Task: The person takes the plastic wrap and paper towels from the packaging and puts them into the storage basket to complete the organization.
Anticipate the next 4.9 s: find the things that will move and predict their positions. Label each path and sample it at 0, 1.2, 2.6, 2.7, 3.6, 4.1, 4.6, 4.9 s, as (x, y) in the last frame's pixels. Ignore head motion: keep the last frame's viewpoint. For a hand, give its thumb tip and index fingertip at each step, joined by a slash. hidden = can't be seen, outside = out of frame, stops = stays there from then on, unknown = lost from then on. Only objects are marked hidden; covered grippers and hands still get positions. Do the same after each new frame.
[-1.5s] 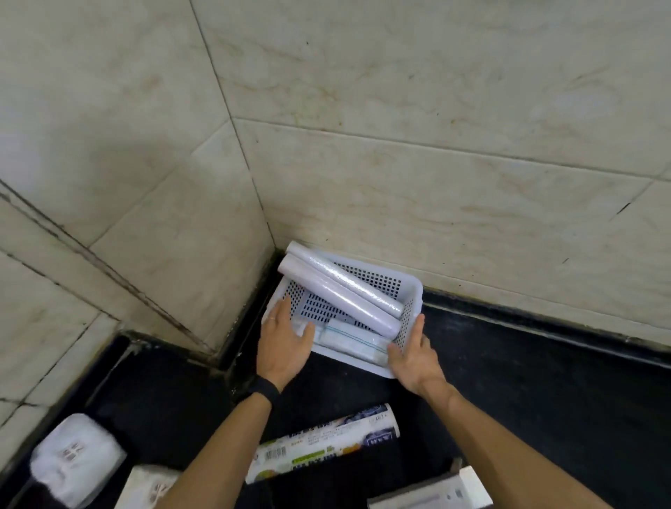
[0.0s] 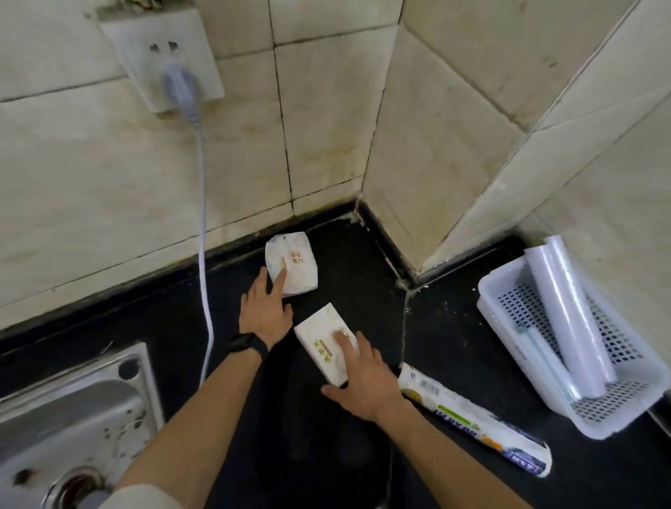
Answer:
folded clear plastic bags: (501, 316) (501, 316) (501, 316) (501, 316) (501, 316) (503, 320) (505, 324) (521, 302)
soft white pouch with red logo: (292, 262) (293, 262) (363, 215) (364, 214) (370, 215) stops
boxy white packet with gold label: (328, 342) (355, 227) (376, 251) stops
left hand: (287, 306)/(280, 270) (278, 300)/(291, 282) (367, 253)/(364, 235) (365, 255)/(364, 230) (529, 350)/(532, 328) (519, 317)/(522, 316) (507, 309)/(512, 311) (513, 288)/(515, 287)
right hand: (323, 388)/(339, 331) (347, 252)/(371, 224) (402, 350)/(419, 314) (402, 350)/(420, 314) (600, 398)/(591, 387) (566, 383)/(567, 375) (564, 382)/(571, 367) (570, 379)/(567, 382)

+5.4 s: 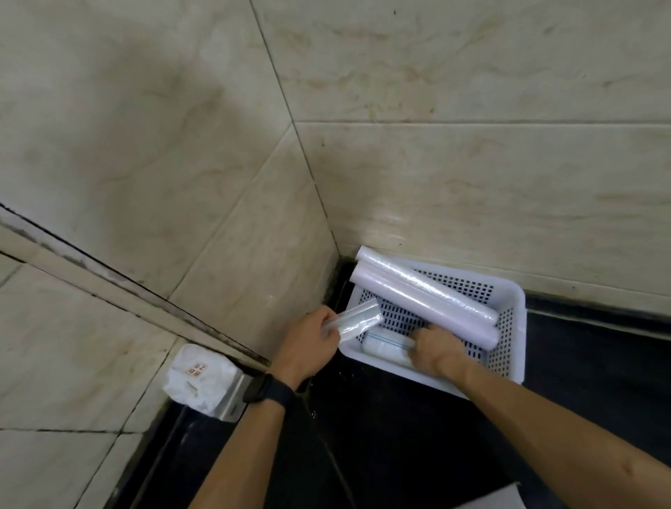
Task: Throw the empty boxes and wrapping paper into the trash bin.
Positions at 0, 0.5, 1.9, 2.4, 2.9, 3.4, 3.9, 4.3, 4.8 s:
thick lavender plastic wrap roll: (425, 306) (425, 306) (419, 304) (405, 299) (423, 277) (420, 279) (426, 284) stops
thin shiny plastic wrap roll: (428, 285) (428, 285) (411, 278) (420, 256) (406, 295) (414, 300) (421, 305) stops
folded clear plastic bags: (353, 320) (412, 349) (402, 345) stops
folded blue-striped zip bags: (391, 346) hidden (402, 357) stops
printed wrapping paper sleeve: (497, 500) (497, 500) (497, 500) (497, 500) (497, 500) (497, 500) (497, 500) (497, 500) (451, 503)
left hand: (333, 327)/(337, 327) (390, 335)/(391, 335) (372, 276)/(357, 275) (358, 273)/(351, 277) (359, 250)/(365, 257) (359, 281)/(365, 246) (387, 326)/(370, 287) outside/(439, 474) outside
right hand: (411, 346)/(417, 345) (477, 368)/(475, 346) (460, 301)/(456, 288) (462, 294)/(460, 278) (463, 325)/(448, 301) (482, 335)/(488, 292) (487, 329)/(493, 294) outside/(559, 459) outside

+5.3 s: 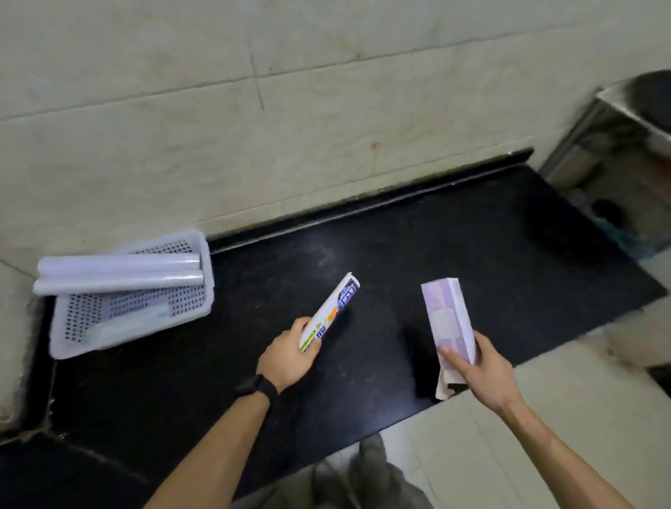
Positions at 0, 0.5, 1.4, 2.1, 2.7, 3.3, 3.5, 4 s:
printed wrapping paper sleeve: (325, 317) outside outside outside outside outside outside outside
purple and white cardboard box: (449, 325) outside outside outside outside outside outside outside
left hand: (319, 339)/(313, 322) (636, 292)/(635, 265) outside outside outside outside outside outside
right hand: (443, 347)/(461, 335) outside outside outside outside outside outside outside

